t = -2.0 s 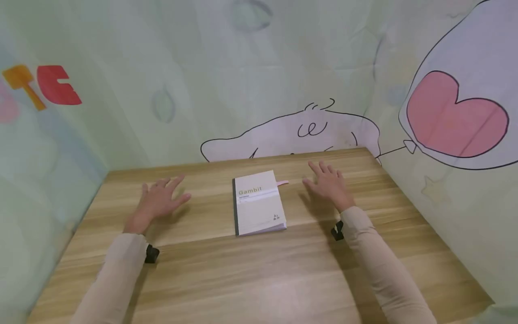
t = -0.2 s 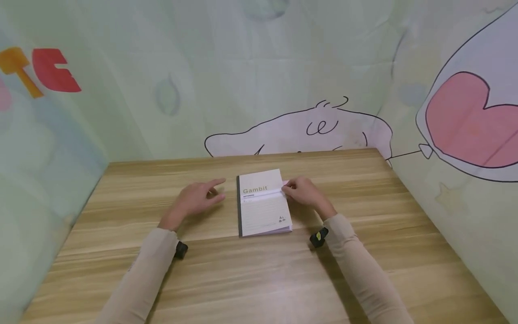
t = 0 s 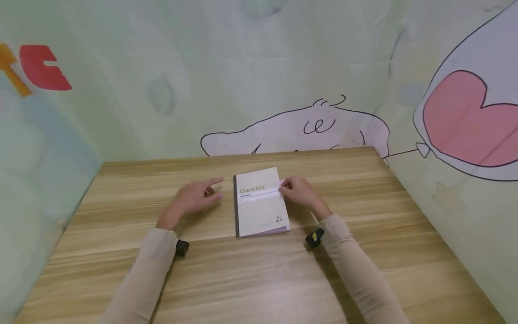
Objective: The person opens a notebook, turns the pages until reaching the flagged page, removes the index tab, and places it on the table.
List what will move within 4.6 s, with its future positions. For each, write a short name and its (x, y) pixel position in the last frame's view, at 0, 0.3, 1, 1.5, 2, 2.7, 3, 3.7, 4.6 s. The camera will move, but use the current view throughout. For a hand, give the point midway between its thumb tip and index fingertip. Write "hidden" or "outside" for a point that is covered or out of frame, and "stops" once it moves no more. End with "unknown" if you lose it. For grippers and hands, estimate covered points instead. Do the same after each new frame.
white Gambit notebook: (261, 202) (260, 201) (260, 202) (258, 204) (256, 207) (238, 205) stops
left hand: (214, 187) (222, 187) (239, 188) (229, 193) (224, 186) (195, 181) (188, 185) (180, 197) (190, 206)
right hand: (270, 189) (268, 186) (260, 176) (250, 178) (232, 186) (218, 203) (219, 206) (250, 194) (261, 199)

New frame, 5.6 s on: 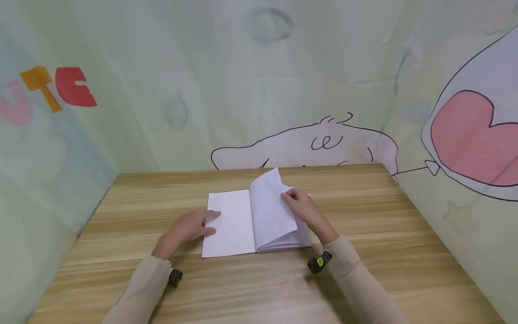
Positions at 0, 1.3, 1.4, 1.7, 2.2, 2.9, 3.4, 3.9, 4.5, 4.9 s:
left hand: (209, 221) (209, 220) (208, 219) (209, 214) (207, 217) (208, 215) (208, 206) (209, 216) stops
right hand: (274, 197) (242, 197) (238, 200) (231, 209) (224, 215) (249, 207) (270, 202) (282, 207) (284, 213) (285, 215)

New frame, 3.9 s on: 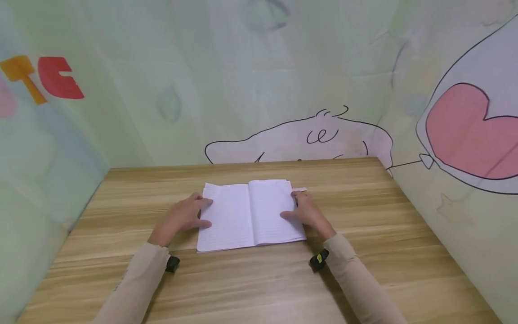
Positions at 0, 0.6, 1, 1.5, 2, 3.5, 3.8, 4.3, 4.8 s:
right hand: (277, 202) (279, 208) (281, 210) (276, 198) (261, 191) (216, 213) (230, 207) (257, 199) (275, 200)

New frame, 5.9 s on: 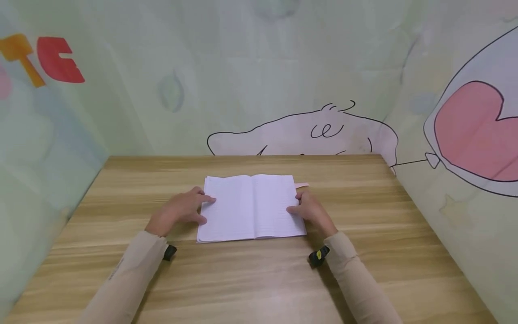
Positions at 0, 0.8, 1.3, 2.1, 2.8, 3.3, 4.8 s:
right hand: (282, 204) (283, 204) (283, 201) (277, 189) (240, 186) (222, 199) (266, 193)

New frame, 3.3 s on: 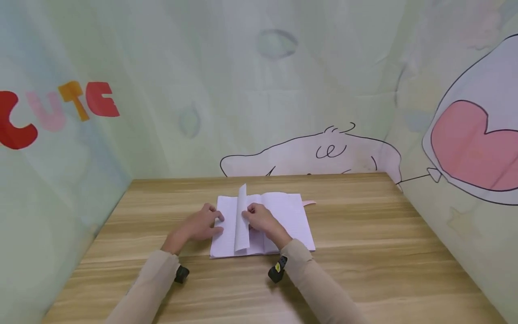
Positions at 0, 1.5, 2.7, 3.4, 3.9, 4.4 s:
right hand: (234, 214) (275, 208) (289, 214) (289, 214) (287, 199) (273, 194)

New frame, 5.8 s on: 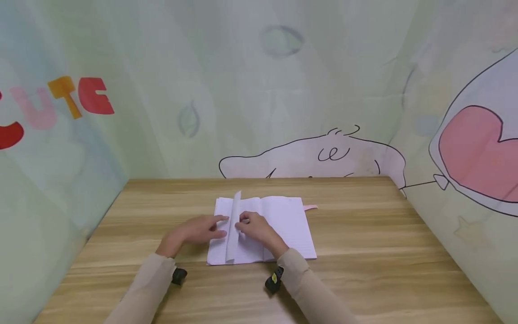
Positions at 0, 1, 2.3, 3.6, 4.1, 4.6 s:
right hand: (228, 223) (252, 217) (288, 218) (291, 217) (289, 219) (283, 215)

